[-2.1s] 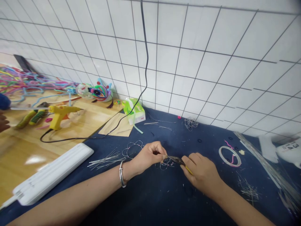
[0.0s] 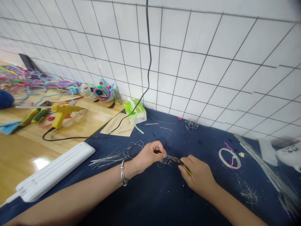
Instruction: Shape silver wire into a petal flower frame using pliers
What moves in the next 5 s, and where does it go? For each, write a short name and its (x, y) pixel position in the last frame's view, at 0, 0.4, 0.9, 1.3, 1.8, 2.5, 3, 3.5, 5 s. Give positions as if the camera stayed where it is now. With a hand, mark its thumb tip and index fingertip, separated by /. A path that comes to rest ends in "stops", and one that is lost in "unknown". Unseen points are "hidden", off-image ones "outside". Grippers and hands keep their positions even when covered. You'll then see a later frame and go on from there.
yellow-handled pliers: (180, 162) (188, 153) (188, 155) (190, 157) stops
silver wire flower frame: (164, 161) (165, 165) (167, 176) (168, 176) (167, 174) (170, 172) (170, 172) (168, 174) (165, 177)
left hand: (166, 156)/(163, 154) (166, 157)/(163, 154) (170, 167)/(167, 162) (169, 164)/(169, 161) (168, 160)/(170, 158) (169, 174)/(172, 159) (167, 170)/(172, 164) (168, 165)/(171, 167) (168, 165)/(169, 169)
right hand: (182, 167)/(181, 164) (187, 157)/(187, 151) (175, 159)/(173, 151) (181, 155)/(176, 156) (180, 158)/(176, 158) (182, 155)/(179, 155) (182, 155)/(179, 155) (181, 156)/(178, 158) (184, 160)/(181, 159)

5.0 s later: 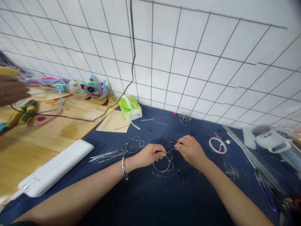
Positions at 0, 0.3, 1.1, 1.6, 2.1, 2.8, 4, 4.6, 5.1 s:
right hand: (178, 148)/(176, 148) (181, 147)/(177, 147) (180, 147)/(177, 147) (180, 147)/(177, 147) (180, 148)/(176, 148) (177, 150)/(175, 151) (174, 148)/(172, 148) (174, 151)/(171, 151) (172, 150)/(171, 151)

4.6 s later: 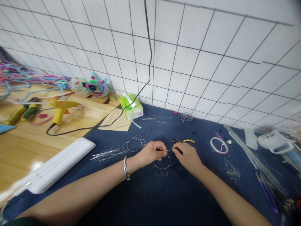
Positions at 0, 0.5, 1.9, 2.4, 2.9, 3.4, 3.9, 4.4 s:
yellow-handled pliers: (181, 142) (181, 142) (181, 142) (182, 144) (183, 147) (170, 150) stops
silver wire flower frame: (163, 162) (165, 162) (166, 164) (164, 157) (162, 155) stops
left hand: (168, 153)/(167, 153) (168, 153)/(167, 152) (170, 155)/(167, 154) (167, 150)/(163, 148) (164, 147)/(162, 144) stops
right hand: (175, 150)/(173, 151) (174, 149)/(172, 150) (171, 152)/(172, 154) (178, 151)/(178, 141) (186, 151)/(186, 145) (178, 159)/(176, 149) stops

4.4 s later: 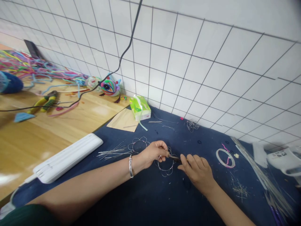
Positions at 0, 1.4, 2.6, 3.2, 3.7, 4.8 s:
yellow-handled pliers: (179, 159) (180, 160) (182, 160) (183, 162) (182, 161) (188, 161)
silver wire flower frame: (166, 162) (166, 163) (170, 159) stops
right hand: (183, 168)/(180, 157) (183, 167)/(182, 157) (182, 167)/(183, 158) (183, 165)/(184, 169) (184, 164)/(181, 171) (190, 165)/(187, 162)

